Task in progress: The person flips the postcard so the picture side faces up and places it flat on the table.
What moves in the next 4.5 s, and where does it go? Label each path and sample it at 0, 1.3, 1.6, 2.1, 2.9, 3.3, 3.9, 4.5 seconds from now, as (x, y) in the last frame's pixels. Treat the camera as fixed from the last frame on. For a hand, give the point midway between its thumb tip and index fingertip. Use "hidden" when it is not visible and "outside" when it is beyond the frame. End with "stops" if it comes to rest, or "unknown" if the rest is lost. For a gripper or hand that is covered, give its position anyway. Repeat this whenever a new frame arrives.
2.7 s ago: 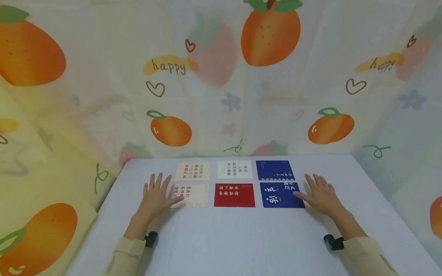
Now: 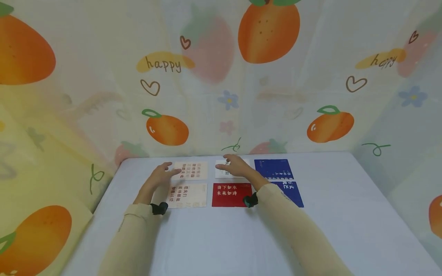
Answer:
right hand: (216, 161) (202, 163) (201, 165) stops

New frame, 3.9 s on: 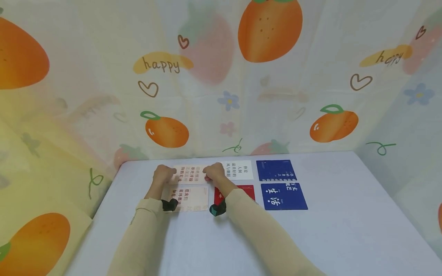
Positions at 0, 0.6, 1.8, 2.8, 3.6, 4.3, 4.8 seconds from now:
cream postcard with red lettering: (190, 174) (189, 174) (190, 171) (191, 165) stops
right hand: (203, 169) (202, 169) (205, 170) (205, 161) stops

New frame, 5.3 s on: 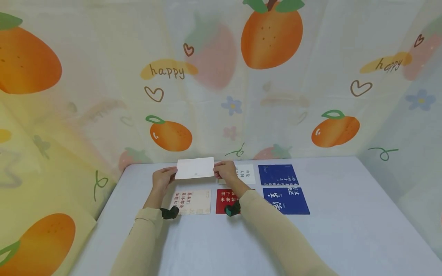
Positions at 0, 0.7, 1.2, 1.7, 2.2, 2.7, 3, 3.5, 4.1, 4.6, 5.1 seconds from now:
left hand: (172, 168) (173, 170) (174, 171) (175, 172) (175, 175) (175, 178) (175, 178) (173, 177) (180, 172) (191, 171) (201, 169)
right hand: (210, 167) (209, 169) (209, 171) (209, 172) (209, 176) (209, 178) (209, 178) (209, 175) (213, 170) (225, 168) (242, 167)

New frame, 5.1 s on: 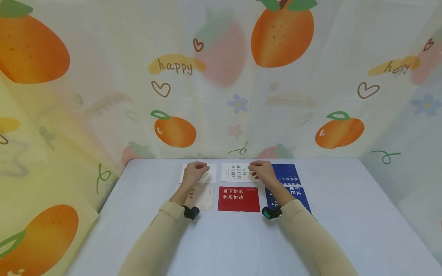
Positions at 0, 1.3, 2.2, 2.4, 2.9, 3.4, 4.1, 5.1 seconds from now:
left hand: (204, 166) (220, 170) (221, 170) (221, 171) (222, 171) (222, 171) (220, 170) (218, 169)
right hand: (245, 165) (252, 168) stops

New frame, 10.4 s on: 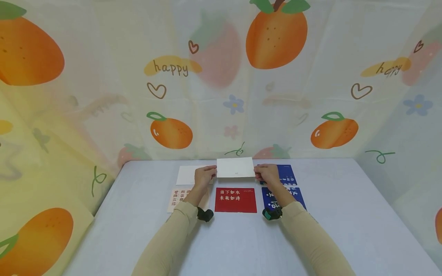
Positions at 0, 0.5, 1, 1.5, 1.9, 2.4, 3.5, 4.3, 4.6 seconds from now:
left hand: (212, 168) (213, 169) (213, 171) (213, 173) (214, 175) (214, 176) (222, 171) (247, 173) (254, 175)
right hand: (251, 168) (250, 168) (250, 170) (249, 173) (248, 176) (248, 177) (254, 168) (275, 170) (283, 172)

